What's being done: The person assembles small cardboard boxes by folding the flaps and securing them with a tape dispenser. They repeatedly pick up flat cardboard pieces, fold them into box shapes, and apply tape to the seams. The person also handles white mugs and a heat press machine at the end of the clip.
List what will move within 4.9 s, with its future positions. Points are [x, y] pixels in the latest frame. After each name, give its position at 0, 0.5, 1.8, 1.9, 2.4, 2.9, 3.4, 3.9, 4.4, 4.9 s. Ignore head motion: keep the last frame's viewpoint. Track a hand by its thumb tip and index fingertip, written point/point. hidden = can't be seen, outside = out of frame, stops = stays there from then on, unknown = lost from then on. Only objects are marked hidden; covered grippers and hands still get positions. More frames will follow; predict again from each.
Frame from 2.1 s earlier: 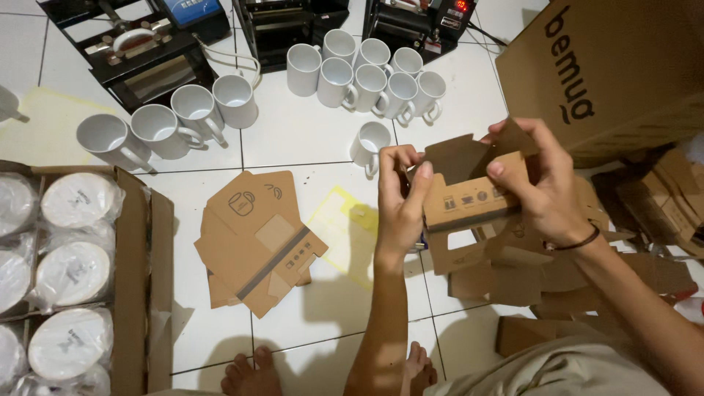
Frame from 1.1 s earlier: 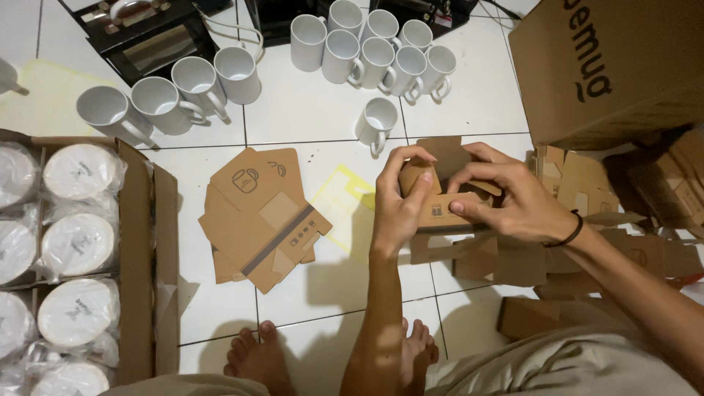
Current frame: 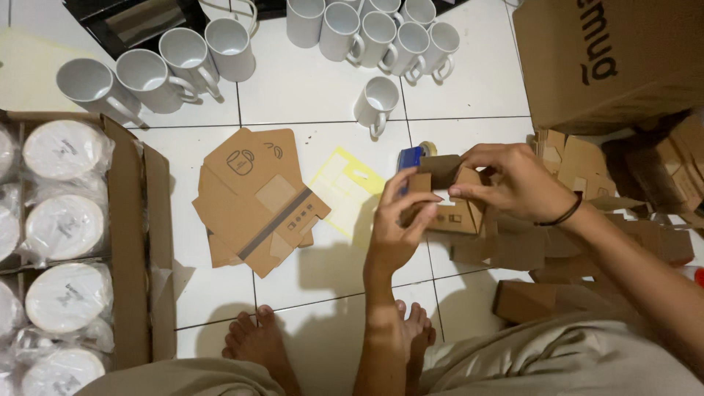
small brown cardboard mug box: [449, 200] [453, 202] [400, 187] [399, 188] [399, 199] [420, 193] [423, 196] [428, 198] [425, 185] [424, 183]
left hand: [434, 213]/[438, 208] [446, 217]/[442, 202] [428, 216]/[405, 192] [422, 210]/[397, 198] [411, 189]/[399, 187] [428, 218]/[419, 206] [419, 199]/[416, 181] [437, 202]/[420, 197] [464, 219]/[422, 182] [445, 216]/[423, 183]
right hand: [454, 201]/[460, 188] [451, 206]/[455, 185] [434, 196]/[437, 185] [440, 197]/[467, 181] [432, 212]/[422, 182] [436, 240]/[443, 161] [439, 220]/[438, 155] [454, 191]/[441, 153] [449, 186]/[446, 142] [444, 196]/[443, 138]

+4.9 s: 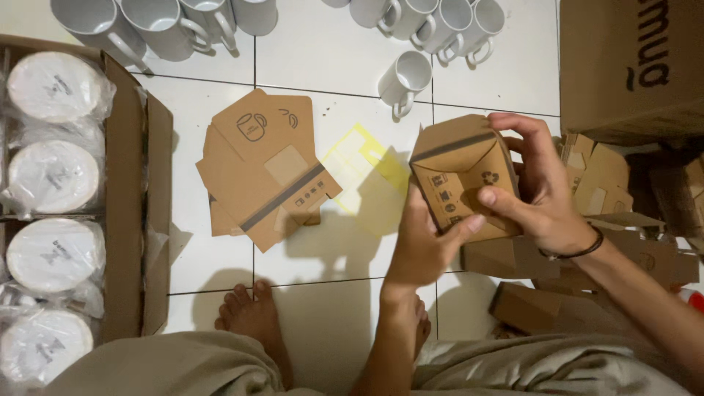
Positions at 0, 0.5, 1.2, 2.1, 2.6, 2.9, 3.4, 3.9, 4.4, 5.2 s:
small brown cardboard mug box: [464, 179] [460, 184] [441, 178] [457, 172] [438, 173] [443, 173] [441, 180] [396, 173] stops
left hand: [484, 219]/[460, 177] [450, 192]/[438, 192] [427, 193]/[417, 183] [484, 235]/[453, 181] [431, 182]/[425, 171] [429, 191]/[424, 174] [450, 207]/[447, 179] [407, 190]/[405, 195] [406, 192]/[399, 184] [403, 192]/[395, 182]
right hand: [487, 197]/[496, 131] [484, 186]/[489, 132] [460, 201]/[475, 140] [477, 167]/[497, 120] [456, 181]/[477, 123] [451, 187]/[478, 133] [452, 196]/[471, 132] [522, 161]/[502, 152] [438, 198]/[435, 196] [432, 208]/[432, 209]

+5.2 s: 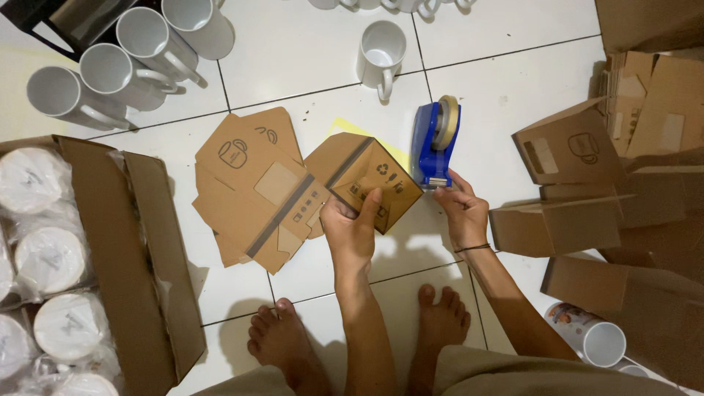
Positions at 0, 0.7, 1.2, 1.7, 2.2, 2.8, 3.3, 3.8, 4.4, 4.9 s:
small brown cardboard mug box: [366, 181] [368, 188] [391, 193] [391, 189] [390, 184] [388, 182] [382, 178] [382, 167] [457, 210] [518, 236]
strip of clear tape: [438, 187] [446, 210] [424, 216] [421, 210] hidden hidden hidden hidden hidden hidden
left hand: [380, 199]/[371, 188] [386, 203]/[378, 204] [411, 221]/[408, 223] [417, 224]/[417, 204] [413, 226]/[418, 208] [414, 225]/[416, 203] [420, 223]/[420, 213] [411, 224]/[411, 216] [463, 275]/[447, 271] [471, 249]/[455, 212]
right hand: [437, 197]/[438, 197] [444, 224]/[451, 217] [429, 236]/[423, 205] [434, 224]/[447, 191] [435, 223]/[447, 192] [434, 221]/[444, 185] [431, 221]/[442, 183] [424, 216]/[452, 187] [500, 222]/[480, 212] [494, 282]/[505, 279]

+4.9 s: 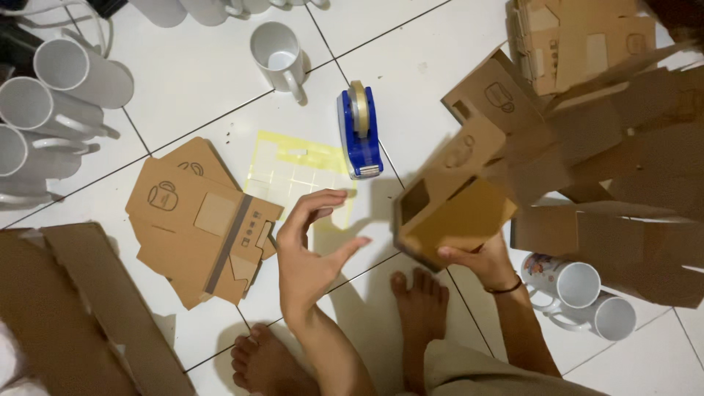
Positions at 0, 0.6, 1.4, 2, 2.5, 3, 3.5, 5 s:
small brown cardboard mug box: hidden hidden [154, 256] [310, 217] [324, 225] [336, 212] [306, 235] [422, 262]
left hand: [372, 241]/[346, 208] [343, 213]/[333, 205] [190, 262]/[155, 292] [301, 243]/[264, 185] [298, 216]/[322, 199] [290, 228]/[285, 187] [306, 214]/[275, 207] [345, 188]/[385, 157]
right hand: [441, 256]/[451, 250] [444, 203]/[523, 197] [267, 264]/[276, 254] [371, 231]/[357, 177] [389, 279]/[355, 203] [394, 239]/[384, 108] [351, 195]/[346, 141] [407, 105]/[424, 124]

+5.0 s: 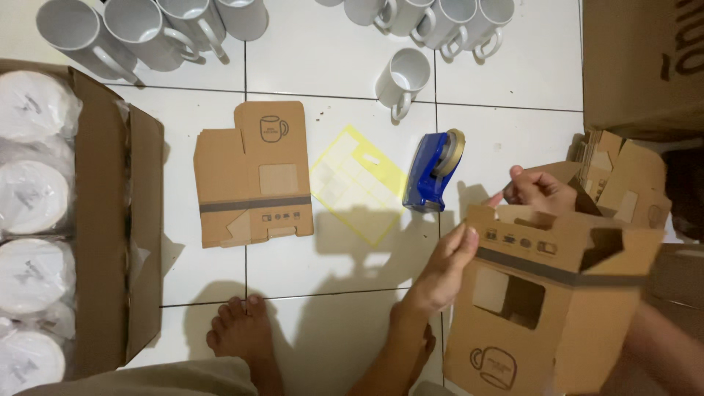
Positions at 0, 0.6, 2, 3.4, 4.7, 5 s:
small brown cardboard mug box: [544, 297] [456, 231] [449, 270] [444, 263] [474, 222] [446, 224]
left hand: [499, 211]/[491, 202] [415, 214]/[413, 183] [447, 241]/[457, 232] [455, 279]/[452, 275] [463, 278]/[427, 231] [459, 251]/[433, 211]
right hand: [512, 172]/[516, 192] [490, 243]/[499, 175] [468, 280]/[464, 255] [455, 252]/[459, 249] [507, 237]/[516, 236] [520, 277]/[510, 218]

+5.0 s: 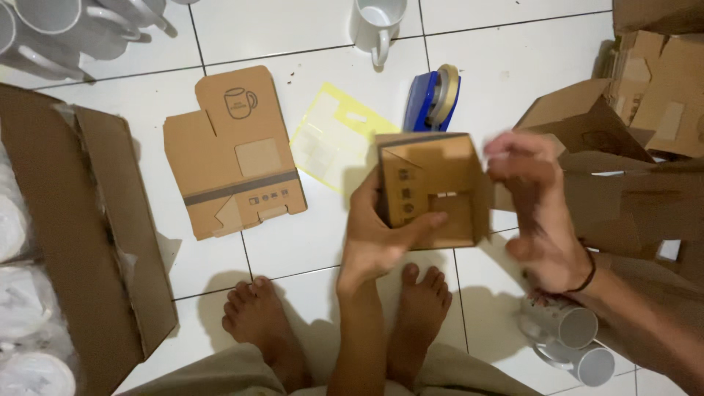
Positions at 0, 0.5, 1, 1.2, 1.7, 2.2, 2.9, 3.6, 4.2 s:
small brown cardboard mug box: [431, 189] [432, 199] [429, 193] [420, 186] [446, 202] [441, 190] [415, 181] [444, 194] [447, 181]
left hand: [446, 221]/[417, 174] [457, 226]/[427, 193] [447, 213]/[425, 183] [439, 208]/[413, 178] [462, 225]/[440, 180] [453, 216]/[422, 197] [432, 194]/[416, 176] [448, 209]/[441, 175] [461, 188]/[443, 152]
right hand: [515, 251]/[501, 176] [477, 205]/[497, 191] [473, 204]/[499, 198] [456, 212]/[480, 202] [504, 207]/[459, 145] [471, 210]/[461, 161] [453, 190]/[454, 185] [502, 221]/[445, 143] [477, 208]/[468, 138]

